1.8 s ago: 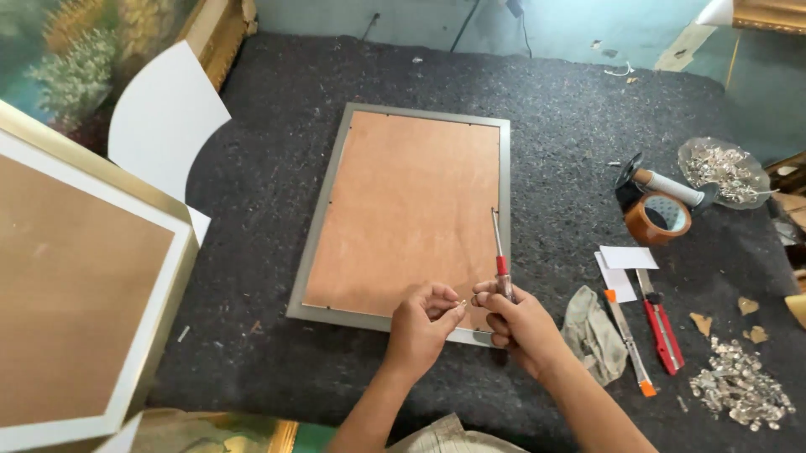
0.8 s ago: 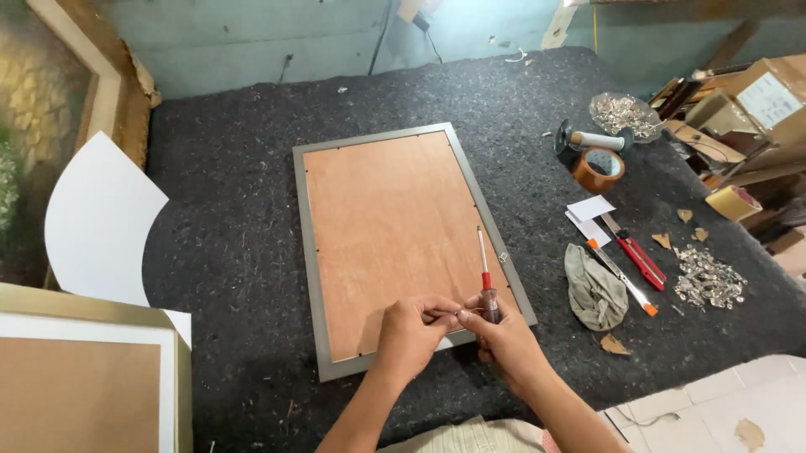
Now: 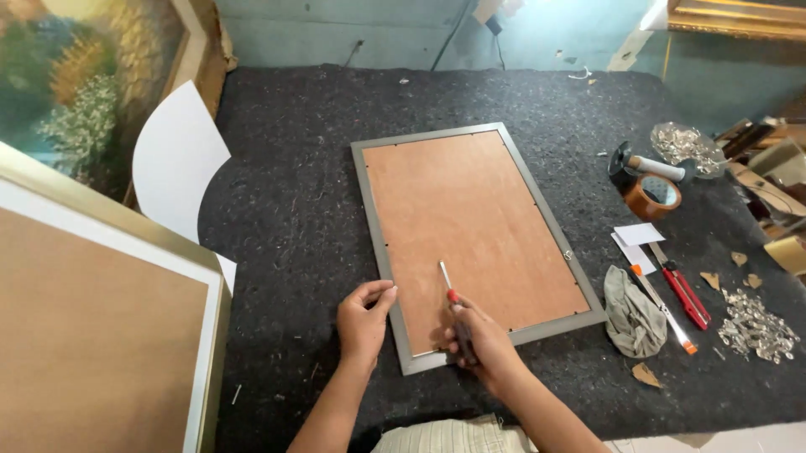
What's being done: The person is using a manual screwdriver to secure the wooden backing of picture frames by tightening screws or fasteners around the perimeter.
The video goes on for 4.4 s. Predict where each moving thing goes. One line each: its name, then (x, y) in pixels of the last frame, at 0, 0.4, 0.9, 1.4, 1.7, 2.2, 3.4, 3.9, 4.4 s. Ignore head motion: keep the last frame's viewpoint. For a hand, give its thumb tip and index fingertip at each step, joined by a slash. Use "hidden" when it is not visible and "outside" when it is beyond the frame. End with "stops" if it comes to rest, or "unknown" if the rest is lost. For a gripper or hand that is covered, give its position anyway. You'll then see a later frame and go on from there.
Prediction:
red-collared screwdriver: (453, 298) (430, 310) (431, 287) (442, 277) (448, 277) (469, 270) (420, 311) (419, 286) (399, 275)
small metal hanger with screw: (394, 286) (379, 279) (382, 283) (384, 284) (384, 285) (382, 283) (384, 287) (389, 283) (389, 290)
left hand: (394, 289)/(394, 285) (376, 282)/(379, 284) (382, 288)/(384, 289) stops
right hand: (458, 307)/(447, 293) (436, 326)/(426, 310) (437, 307)/(427, 279) (452, 293)/(440, 260) (458, 293)/(446, 260) (466, 288)/(471, 253) (425, 317)/(411, 306) (444, 296)/(422, 278) (412, 267)/(396, 256)

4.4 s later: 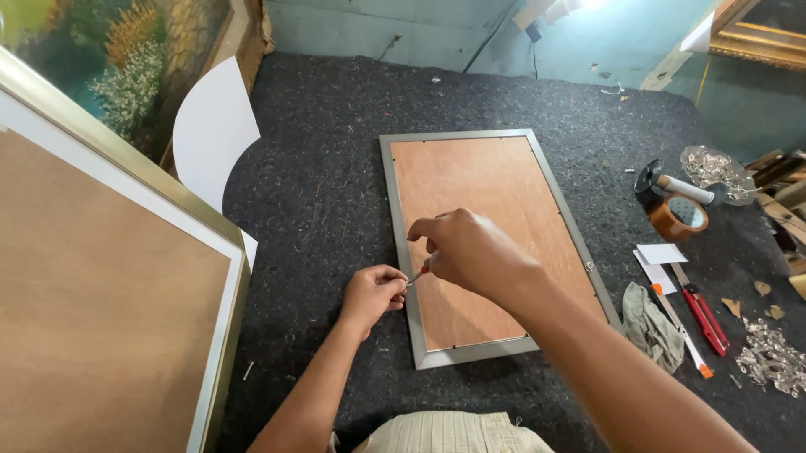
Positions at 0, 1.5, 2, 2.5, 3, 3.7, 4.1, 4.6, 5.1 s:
red-collared screwdriver: (424, 268) (433, 266) (430, 263) (428, 258) (423, 275) (453, 284) (445, 288) (441, 295) (438, 291)
left hand: (404, 286)/(407, 280) (413, 301)/(407, 292) (414, 302)/(412, 295) (412, 296)/(396, 281) (409, 292)/(399, 278) (409, 289)/(407, 285) (402, 283)/(397, 281) stops
right hand: (438, 261)/(422, 248) (454, 246)/(443, 247) (447, 251)/(435, 237) (437, 248)/(430, 239) (438, 261)/(442, 265) (475, 304)/(450, 284) (464, 311)/(436, 286) (460, 316)/(433, 296) (459, 321)/(445, 290)

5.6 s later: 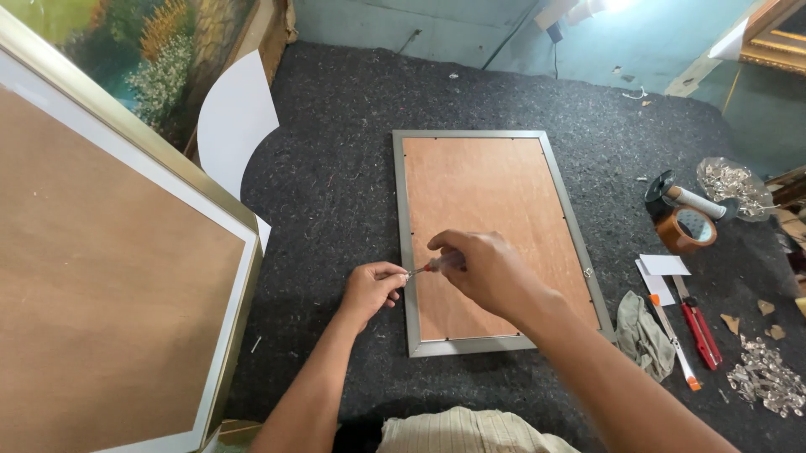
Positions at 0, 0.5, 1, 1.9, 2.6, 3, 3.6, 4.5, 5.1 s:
red-collared screwdriver: (429, 267) (421, 256) (417, 247) (420, 259) (427, 253) (430, 266) (428, 265) (414, 256) (413, 255)
right hand: (445, 273)/(428, 252) (426, 253)/(411, 239) (423, 242)/(413, 233) (450, 255)/(429, 261) (447, 249)/(430, 257) (447, 264)/(425, 268) (448, 266)/(425, 266) (418, 246)/(406, 239) (423, 243)/(415, 244)

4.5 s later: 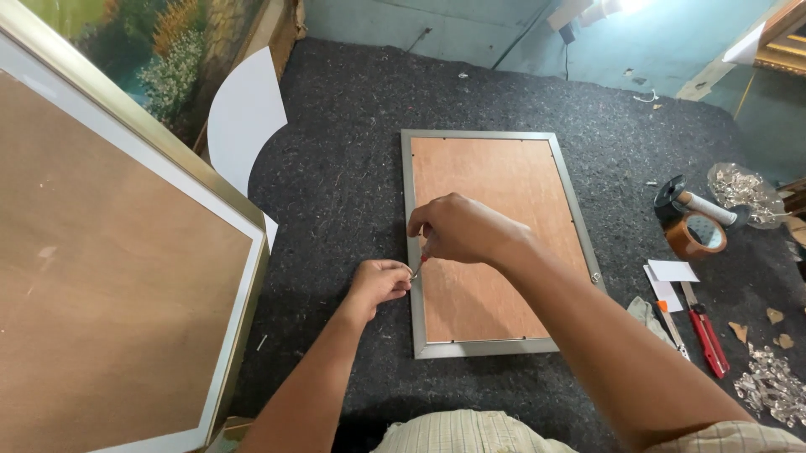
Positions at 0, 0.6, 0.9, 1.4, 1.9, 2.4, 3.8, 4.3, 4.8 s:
red-collared screwdriver: (424, 257) (423, 256) (430, 257) (425, 264) (426, 263) (422, 267) (424, 270) (429, 264) (443, 261)
left hand: (410, 281)/(413, 272) (409, 278)/(412, 271) (411, 286)/(410, 277) (416, 302)/(414, 284) (422, 311)/(420, 284) (424, 312)/(425, 281) stops
right hand: (429, 247)/(416, 240) (433, 244)/(425, 245) (425, 234)/(449, 234) (433, 260)/(440, 257) (435, 249)/(435, 258) (431, 251)/(424, 248) (434, 262)/(441, 273) (443, 256)/(442, 268) (472, 246)/(442, 240)

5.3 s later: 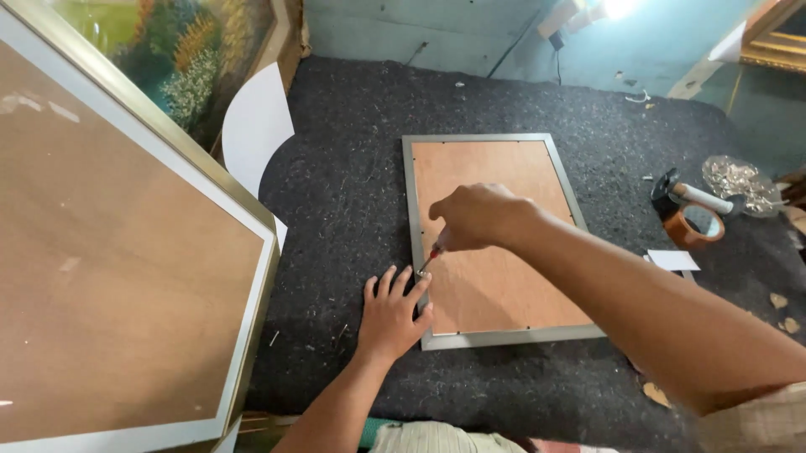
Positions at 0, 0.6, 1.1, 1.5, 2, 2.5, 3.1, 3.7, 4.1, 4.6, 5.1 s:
right hand: (441, 238)/(432, 223) (456, 241)/(442, 242) (466, 238)/(451, 242) (466, 241)/(447, 234) (440, 225)/(449, 217) (445, 231)/(457, 242) (451, 239)/(438, 232) (450, 230)/(443, 235) (444, 229)/(441, 228) (447, 226)/(449, 223) (442, 233)/(446, 227)

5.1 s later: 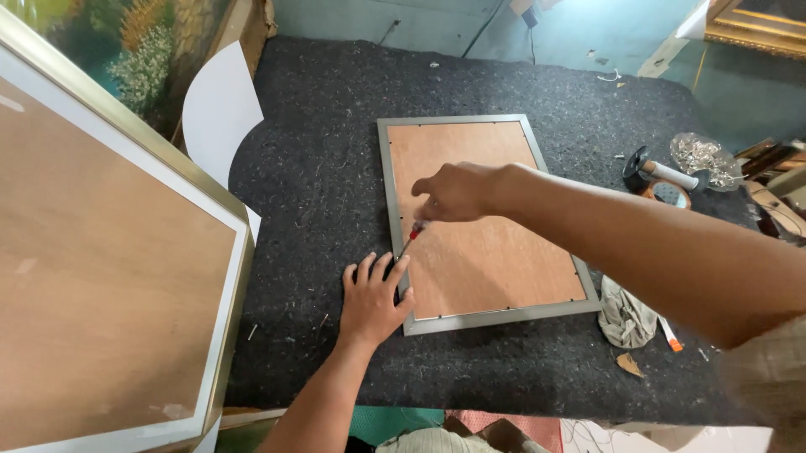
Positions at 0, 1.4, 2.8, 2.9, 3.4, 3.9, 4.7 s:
right hand: (420, 213)/(424, 207) (413, 225)/(429, 225) (432, 218)/(428, 211) (440, 228)/(438, 225) (428, 228)/(418, 211) (420, 215)/(430, 215) (423, 218)/(432, 225)

